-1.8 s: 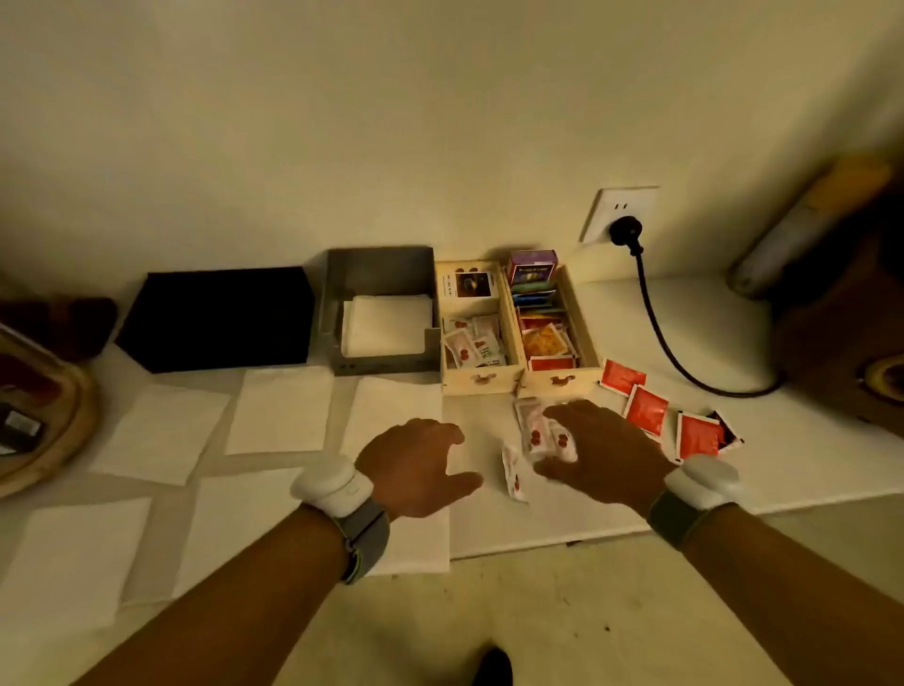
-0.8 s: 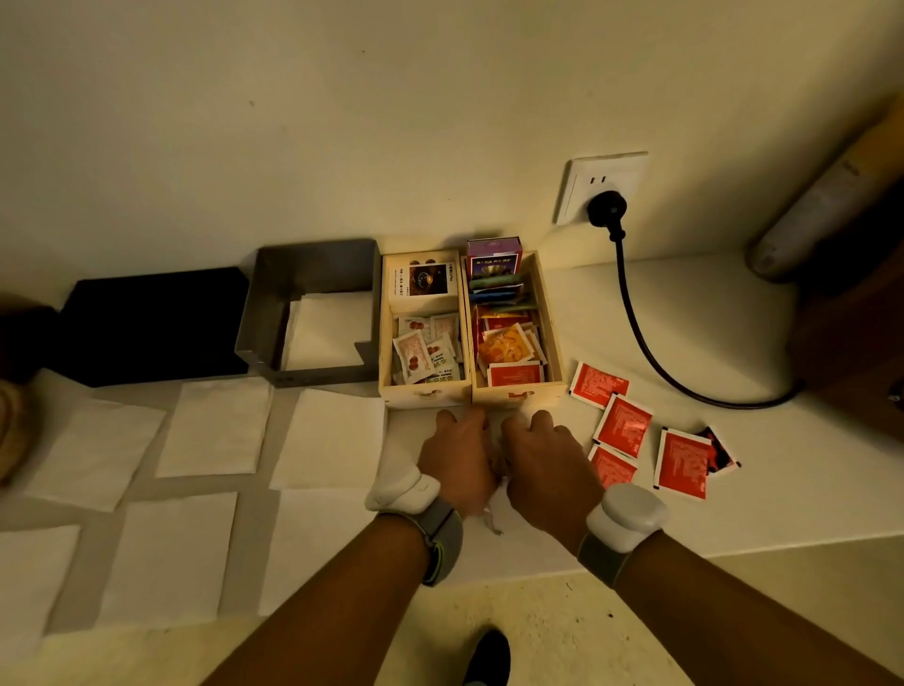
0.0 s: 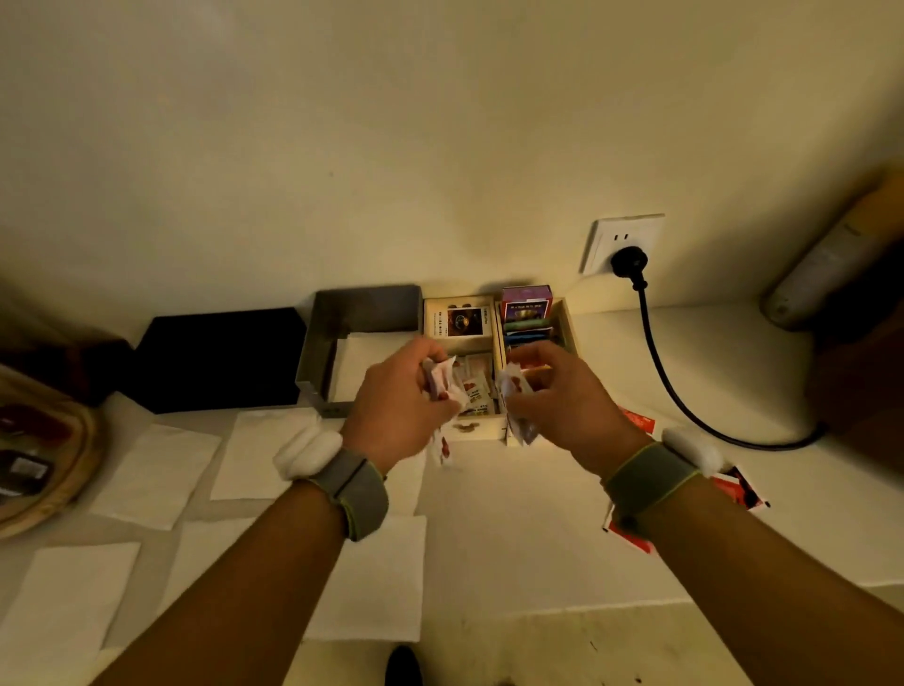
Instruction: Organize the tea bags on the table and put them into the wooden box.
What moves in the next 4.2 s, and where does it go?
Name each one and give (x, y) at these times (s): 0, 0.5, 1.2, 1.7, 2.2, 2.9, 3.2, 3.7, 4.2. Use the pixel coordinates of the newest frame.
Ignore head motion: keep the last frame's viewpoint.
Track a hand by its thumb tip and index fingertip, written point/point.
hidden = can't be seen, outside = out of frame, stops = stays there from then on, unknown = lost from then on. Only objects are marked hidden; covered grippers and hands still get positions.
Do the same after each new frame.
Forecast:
bunch of white tea bags: (446, 393) (450, 369) stops
white tea bag: (517, 402) (480, 382) stops
bunch of red tea bags: (636, 474) (636, 474) (636, 474) (636, 474) (680, 490) (669, 502) (670, 509) (657, 514) (612, 433)
red and black tea bags: (734, 489) (734, 489) (734, 489) (734, 489) (718, 499) (706, 502) (700, 505) (692, 512) (672, 427)
left hand: (464, 401)/(455, 364) (459, 303)/(448, 285) (647, 386)/(621, 368) (688, 488)/(674, 429) (649, 527)/(655, 430) (659, 533)/(648, 476) (654, 520)/(655, 473) (656, 529)/(654, 485) (625, 452)/(620, 400)
right hand: (497, 400)/(505, 350) (483, 328)/(499, 298) (679, 398)/(683, 388) (742, 469)/(764, 450) (698, 505)/(743, 471) (686, 497)/(712, 476) (690, 498)/(712, 477) (677, 506)/(703, 483) (653, 428)/(680, 396)

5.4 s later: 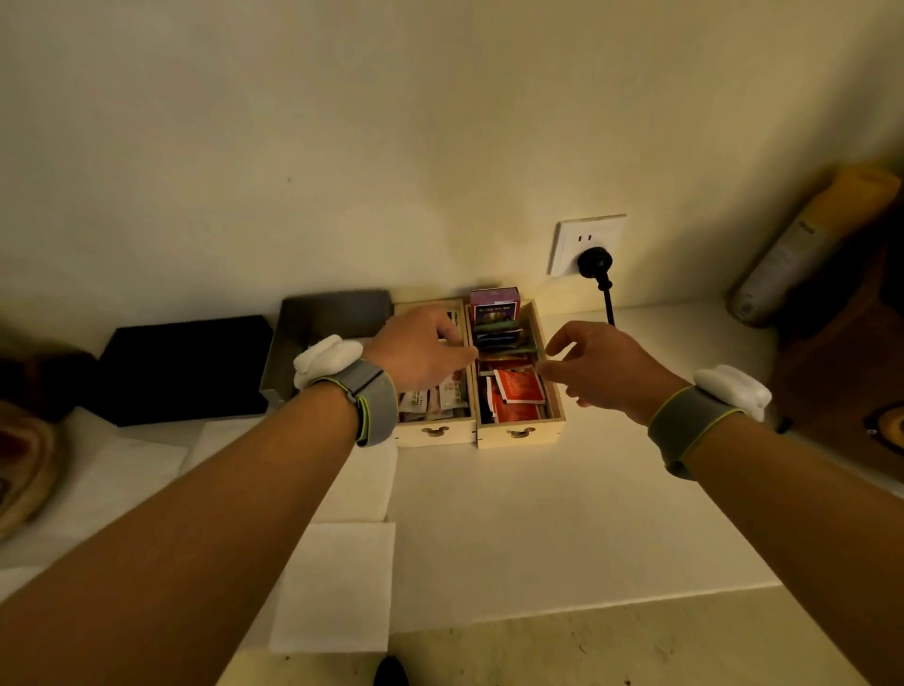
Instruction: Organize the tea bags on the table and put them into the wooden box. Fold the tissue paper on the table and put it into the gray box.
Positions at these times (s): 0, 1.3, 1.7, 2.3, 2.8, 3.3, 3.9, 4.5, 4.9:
white tissue: (362, 484) (362, 484) (340, 476) (336, 477) (312, 492) (345, 593) (331, 595) (340, 520) (338, 518)
white tissue: (335, 587) (335, 587) (335, 587) (335, 587) (335, 587) (308, 583) (275, 577) (327, 516) (307, 470)
left hand: (479, 348)/(463, 343) (294, 494)/(294, 462) (310, 489)/(310, 456) (322, 482)/(314, 431) (268, 487)/(274, 476) (295, 607)/(270, 599) (297, 591)/(282, 529) (308, 544)/(312, 518) (288, 518)/(280, 499)
right hand: (531, 361)/(544, 351) (343, 486)/(341, 447) (353, 482)/(355, 436) (337, 469)/(343, 460) (325, 481)/(331, 431) (352, 569)/(356, 506) (333, 572)/(333, 560) (315, 533)/(312, 517) (327, 510)/(333, 494)

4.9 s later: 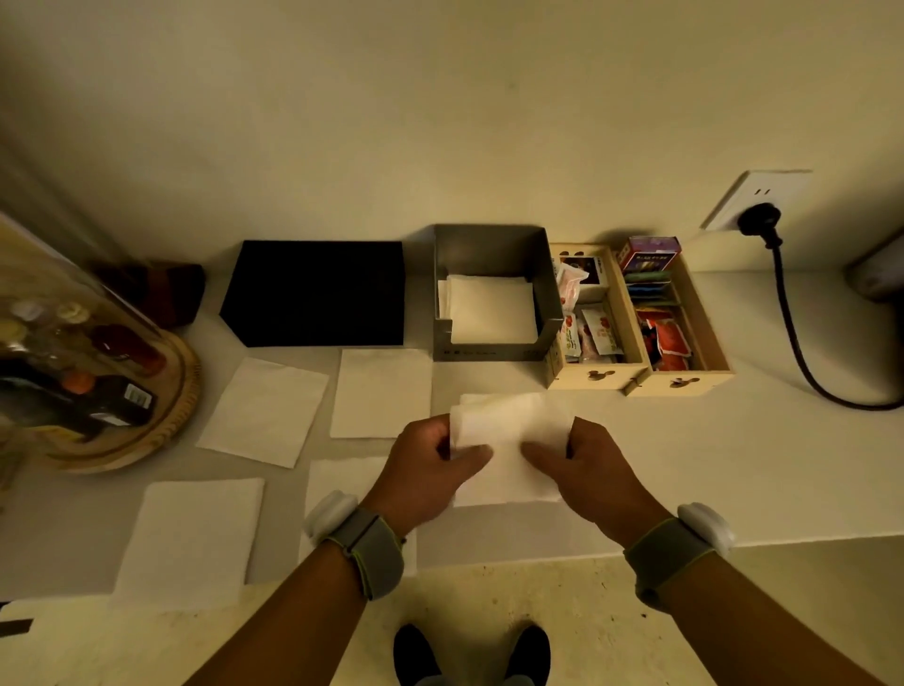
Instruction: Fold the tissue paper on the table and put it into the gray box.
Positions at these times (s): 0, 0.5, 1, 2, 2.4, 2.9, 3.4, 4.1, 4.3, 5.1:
white tissue: (508, 450) (500, 358) (497, 274) (488, 304) stops
white tissue: (263, 410) (263, 410) (263, 410) (263, 410) (263, 410) (258, 410) (275, 423) (359, 513) (359, 516) (379, 437)
white tissue: (192, 540) (192, 540) (192, 540) (192, 540) (192, 540) (169, 545) (134, 496) (350, 381) (371, 388) (317, 438)
white tissue: (383, 392) (383, 392) (383, 392) (383, 392) (383, 392) (383, 392) (383, 392) (406, 399) (412, 400) hidden
left hand: (491, 445)/(492, 426) (473, 344)/(468, 329) (475, 254)/(462, 238) (298, 356)/(293, 349) (214, 482)/(224, 430) (213, 490)/(223, 465) (168, 458)/(185, 456) (367, 352)/(375, 352) (378, 379)/(397, 338) (382, 354)/(382, 365)
right hand: (519, 440)/(528, 426) (532, 362)/(545, 317) (531, 267)/(538, 242) (382, 318)/(391, 307) (285, 393)/(296, 351) (285, 403)/(288, 373) (311, 418)/(298, 405) (380, 487)/(379, 440) (382, 490)/(394, 444) (389, 415)/(386, 368)

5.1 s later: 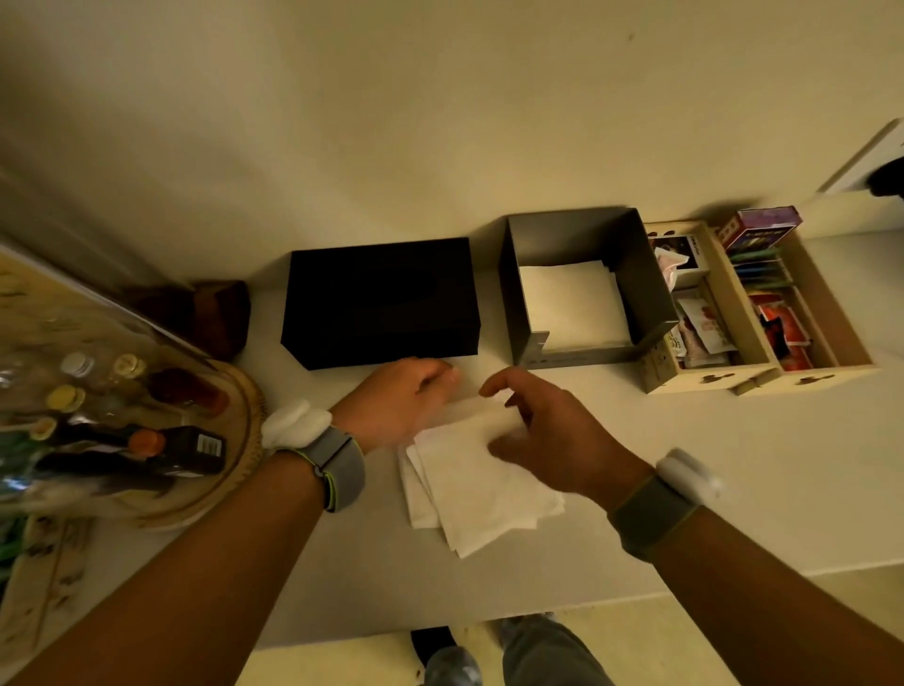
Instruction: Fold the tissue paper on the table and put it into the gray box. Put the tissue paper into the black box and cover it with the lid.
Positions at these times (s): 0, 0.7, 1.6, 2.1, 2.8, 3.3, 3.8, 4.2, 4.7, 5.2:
white tissue: (483, 477) (473, 489) (480, 474) (471, 438) (482, 451) (557, 474) (613, 469) (602, 463) stops
white tissue: (420, 488) (420, 514) hidden hidden hidden hidden hidden hidden hidden hidden
black tissue box with lid: (381, 301) (381, 301) (381, 301) (381, 301) (381, 301) (381, 301) (381, 301) (381, 301) (377, 308) (380, 412)
left hand: (468, 376)/(465, 386) (437, 472)/(444, 431) (468, 483)/(468, 450) (453, 453)/(444, 409) (471, 464)/(461, 442) (517, 469)/(518, 452) (566, 448)/(536, 462) (334, 394)/(304, 375) (321, 373)/(307, 330) (300, 508)/(277, 438)
right hand: (486, 446)/(478, 394) (475, 446)/(483, 435) (487, 473)/(484, 451) (496, 487)/(497, 453) (476, 469)/(471, 430) (583, 469)/(580, 440) (620, 457)/(650, 415) (459, 419)/(490, 345) (427, 368)/(456, 315) (433, 498)/(478, 413)

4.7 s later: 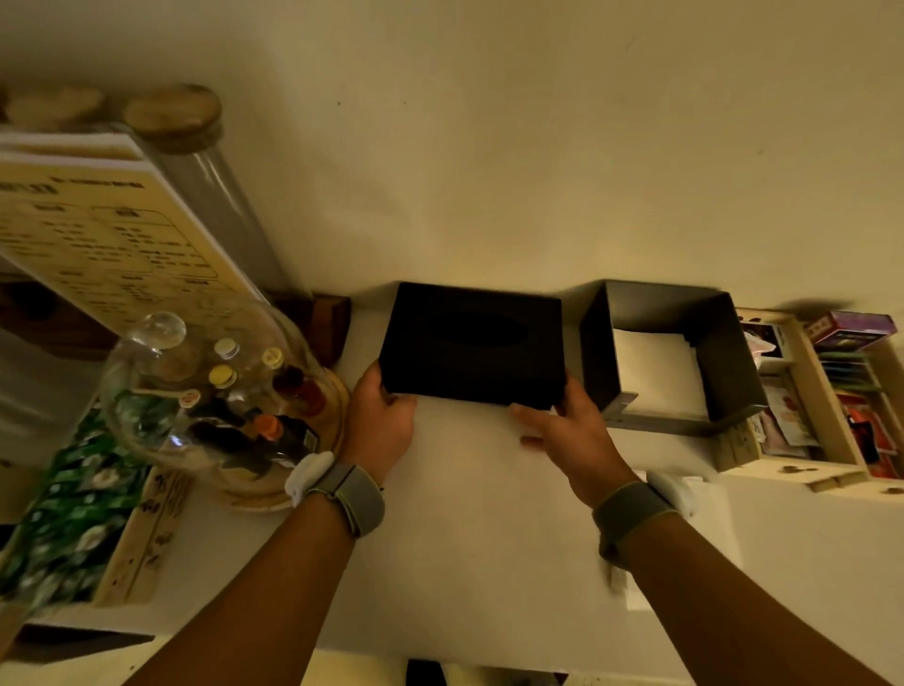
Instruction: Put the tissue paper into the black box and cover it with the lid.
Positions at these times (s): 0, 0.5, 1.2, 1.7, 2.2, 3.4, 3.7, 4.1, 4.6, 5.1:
white tissue: (695, 530) (695, 530) (695, 530) (695, 530) (678, 534) (482, 443) (477, 424) (470, 421) (470, 421) (480, 456)
black tissue box with lid: (473, 344) (471, 439) (477, 385) (480, 369) (480, 369) (480, 369) (480, 369) (480, 369) (474, 416) (481, 465)
left hand: (411, 393)/(406, 352) (379, 517)/(370, 445) (413, 385)/(402, 334) (459, 481)/(443, 436) (656, 519)/(584, 449) (445, 445)/(443, 422) (442, 419)/(437, 392) (417, 393)/(360, 350) (383, 417)/(393, 394) (388, 507)/(386, 465)
right hand: (513, 407)/(543, 363) (511, 532)/(565, 458) (542, 426)/(573, 353) (694, 535)/(692, 492) (672, 520)/(698, 482) (519, 441)/(533, 425) (518, 426)/(516, 419) (556, 420)/(588, 371) (587, 428)/(578, 405) (541, 557)/(576, 484)

